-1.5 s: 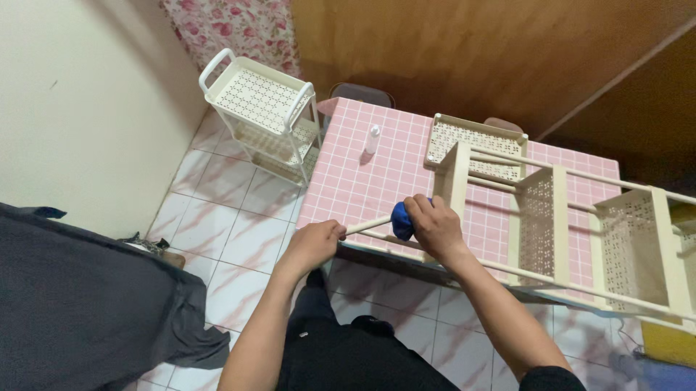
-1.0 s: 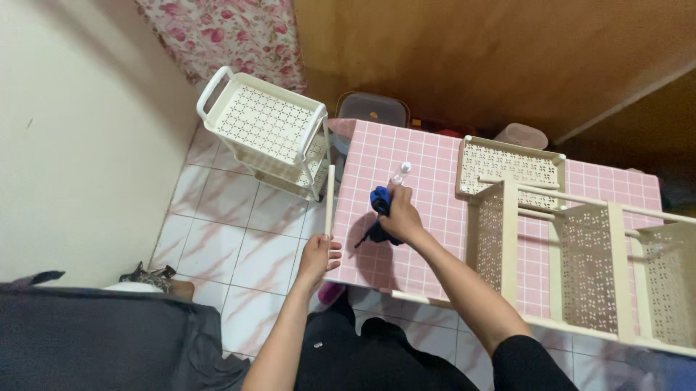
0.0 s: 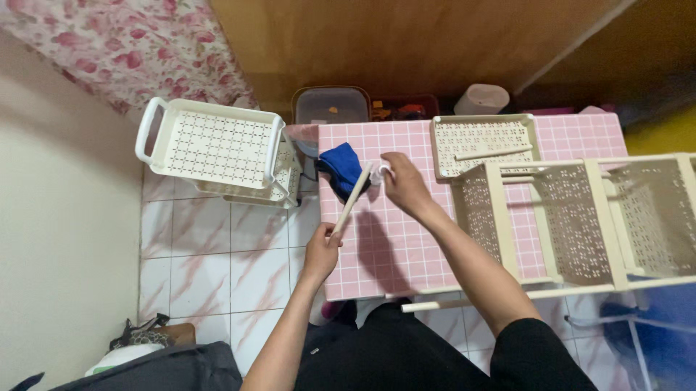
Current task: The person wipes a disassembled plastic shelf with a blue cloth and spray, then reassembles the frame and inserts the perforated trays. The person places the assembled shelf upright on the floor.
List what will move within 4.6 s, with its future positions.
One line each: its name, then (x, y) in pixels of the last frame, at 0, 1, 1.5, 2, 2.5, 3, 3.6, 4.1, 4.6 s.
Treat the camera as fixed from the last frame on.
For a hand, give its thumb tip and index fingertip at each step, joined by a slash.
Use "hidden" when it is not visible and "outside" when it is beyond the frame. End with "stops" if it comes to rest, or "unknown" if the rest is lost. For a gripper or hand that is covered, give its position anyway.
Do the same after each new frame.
cream plastic rod: (351, 202) (439, 180) (441, 185) (444, 185) (445, 187) (435, 182) stops
cream plastic rod: (493, 153) (493, 153) (493, 153) (493, 153) (493, 153) (493, 153) (493, 153) (470, 111) (481, 153)
left hand: (337, 234)/(336, 231) (406, 191)/(417, 184) (408, 196)/(420, 189) (415, 195)/(426, 188) (425, 192)/(430, 190) (455, 193)/(454, 172) (436, 179)/(423, 167) (423, 166)/(414, 159) (353, 192)/(349, 184)
right hand: (387, 173)/(384, 157) (483, 203)/(494, 182) (487, 208)/(497, 186) (485, 209)/(496, 189) (486, 210)/(497, 191) (503, 176)/(504, 173) (464, 151)/(464, 149) (471, 111)/(465, 102) (496, 165)/(502, 158)

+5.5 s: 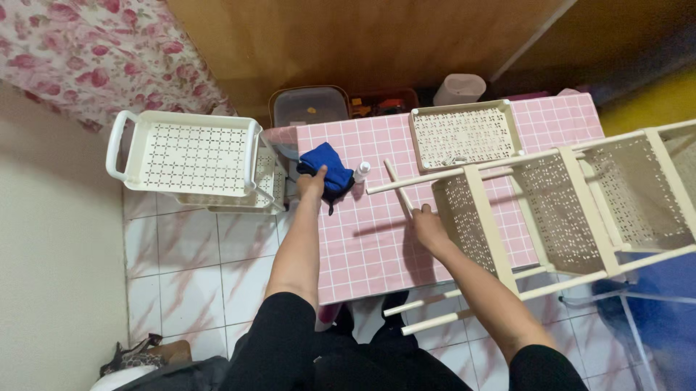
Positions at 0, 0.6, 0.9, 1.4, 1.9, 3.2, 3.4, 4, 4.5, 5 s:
blue cloth: (328, 172) (315, 213) (307, 220) (393, 267) (442, 336) (406, 343) (416, 346) (424, 363) (411, 344) (418, 362)
small spray bottle: (361, 173) (362, 178) (352, 225) (421, 260) (473, 323) (494, 346) (496, 341) (461, 360) (474, 356) (487, 359)
cream plastic rod: (400, 189) (396, 199) (393, 206) stops
left hand: (327, 165)/(316, 178) (311, 217)/(296, 201) (306, 224)/(290, 209) (409, 277)/(375, 265) (431, 332)/(429, 327) (333, 338)/(341, 328) (374, 350)/(354, 328) (409, 364)/(398, 338) (376, 340)/(380, 317) (389, 353)/(387, 329)
right hand: (414, 221)/(414, 214) (357, 177)/(358, 160) (351, 231)/(350, 217) (402, 267)/(395, 252) (447, 336)/(446, 316) (476, 332)/(473, 327) (476, 324)/(475, 314) (437, 362)/(430, 348) (455, 371)/(448, 337) (466, 359)/(466, 343)

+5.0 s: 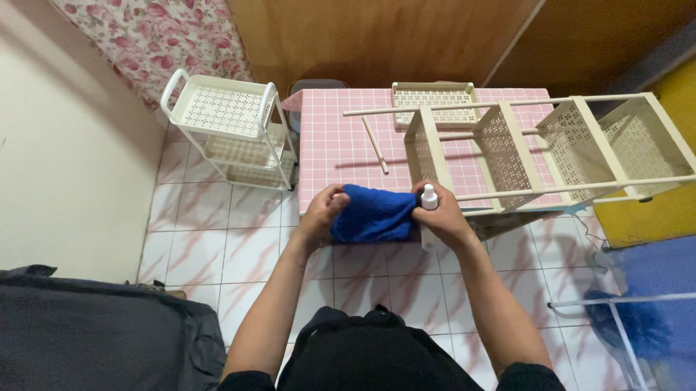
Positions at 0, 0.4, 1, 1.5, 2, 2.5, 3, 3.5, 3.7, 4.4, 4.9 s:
blue cloth: (373, 214) (363, 200) (378, 201) (378, 197) (380, 191) (387, 189) (376, 177) (328, 155) (315, 153) (331, 150) (369, 161)
small spray bottle: (428, 213) (432, 219) (403, 227) (408, 215) (401, 209) (431, 197) (411, 198) (368, 131) (341, 86) (342, 108) (332, 112)
left hand: (349, 194)/(352, 191) (340, 181)/(345, 183) (358, 191)/(368, 205) (357, 192)/(368, 202) (363, 195)/(371, 202) (366, 194)/(375, 192) (357, 183)/(366, 184) (296, 142)/(306, 150) (300, 132)/(302, 147) (331, 132)/(328, 142) (366, 142)/(367, 149)
right hand: (411, 211)/(412, 198) (409, 207)/(417, 203) (413, 195)/(392, 218) (411, 200)/(404, 217) (404, 195)/(402, 215) (435, 178)/(428, 199) (403, 189)/(405, 204) (362, 124)/(364, 119) (337, 90)/(340, 81) (340, 107)/(340, 91) (372, 161)/(373, 151)

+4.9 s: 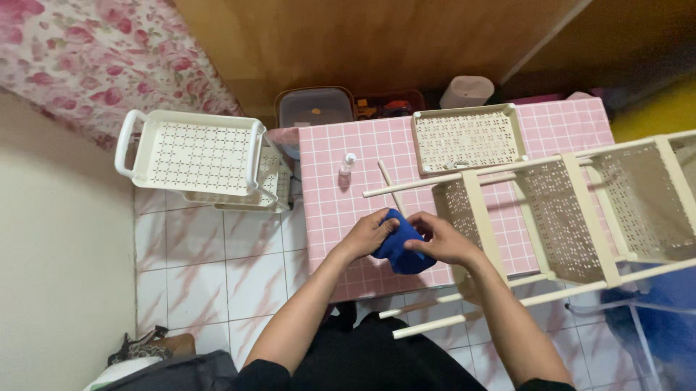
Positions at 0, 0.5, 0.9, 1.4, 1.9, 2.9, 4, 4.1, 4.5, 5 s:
blue cloth: (402, 243) (460, 251) (484, 256) (462, 290) (469, 332) (483, 348) (488, 341) (455, 347) (467, 327) (555, 314)
cream plastic rod: (391, 187) (392, 194) (397, 221) (467, 264) (471, 295) (499, 352) (482, 330) (487, 320) (440, 349) (439, 316)
left hand: (398, 222)/(398, 223) (406, 206)/(386, 198) (388, 236)/(383, 238) (441, 313)/(442, 304) (441, 351)/(450, 335) (442, 388)/(450, 374) (423, 368)/(422, 363) (431, 369)/(432, 362) outside/(464, 386) (412, 348)/(407, 342)
right hand: (408, 247)/(406, 228) (482, 248)/(473, 234) (507, 252)/(503, 229) (451, 313)/(460, 305) (463, 355)/(457, 348) (510, 361)/(489, 308) (503, 338)/(495, 308) (460, 341)/(458, 318) (450, 343)/(462, 321) (521, 316)/(546, 302)

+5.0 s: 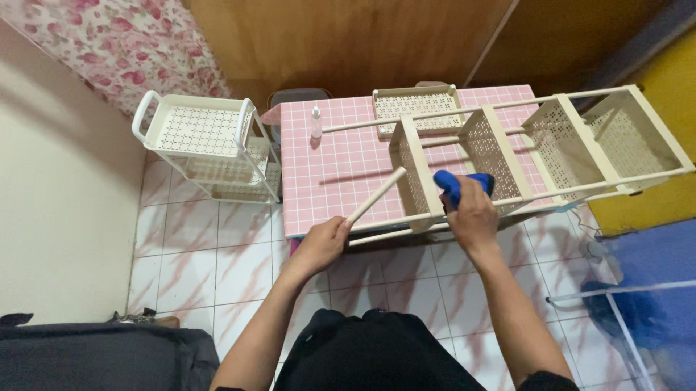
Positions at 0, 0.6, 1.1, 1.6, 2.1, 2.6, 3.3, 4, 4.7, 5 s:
blue cloth: (461, 187) (403, 187) (387, 215) (407, 193) (383, 215) (395, 219) (385, 232) (401, 245) (397, 243) (416, 231)
cream plastic rod: (373, 200) (379, 217) (391, 209) (383, 220) (387, 206) (399, 211) (377, 183) (376, 193) (368, 189) (357, 194)
left hand: (351, 226)/(351, 230) (367, 243)/(367, 227) (367, 238)/(373, 248) (364, 252)/(371, 249) (369, 223)/(371, 247) (375, 238)/(380, 248) (377, 230)/(373, 228) (391, 243)/(376, 229) (391, 225)/(382, 227) (354, 225)/(362, 229)
right hand: (438, 195)/(453, 176) (399, 217)/(388, 193) (386, 237)/(375, 221) (398, 219)/(393, 198) (387, 251)/(370, 221) (393, 240)/(392, 208) (392, 247)/(420, 210) (414, 218)/(432, 213) (396, 260)/(405, 226) (402, 229)/(422, 203)

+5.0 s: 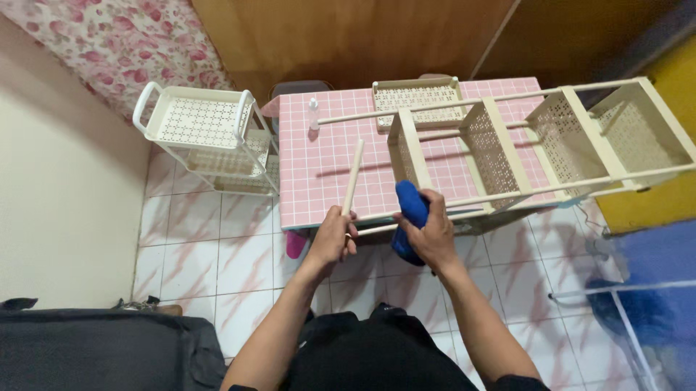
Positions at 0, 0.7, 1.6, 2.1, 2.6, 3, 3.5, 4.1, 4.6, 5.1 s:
blue cloth: (410, 219) (386, 190) (373, 221) (392, 213) (372, 239) (367, 229) (366, 221) (412, 194) (380, 220) (350, 234)
cream plastic rod: (352, 184) (357, 213) (379, 203) (379, 220) (334, 204) (336, 192) (367, 210) (376, 226) (369, 226) (359, 210)
left hand: (349, 214)/(357, 218) (344, 243)/(343, 231) (351, 227)/(362, 224) (358, 247)/(364, 236) (347, 230)/(352, 218) (326, 215)/(339, 216) (347, 244)/(347, 237) (362, 251)/(360, 237) (332, 226)/(361, 235) (337, 240)/(340, 228)
right hand: (396, 217)/(417, 192) (374, 207)/(370, 185) (375, 235)/(367, 215) (392, 224)/(385, 203) (362, 238)/(372, 225) (359, 242)/(367, 215) (368, 237)/(353, 218) (405, 214)/(401, 186) (382, 241)/(372, 215) (354, 253)/(339, 231)

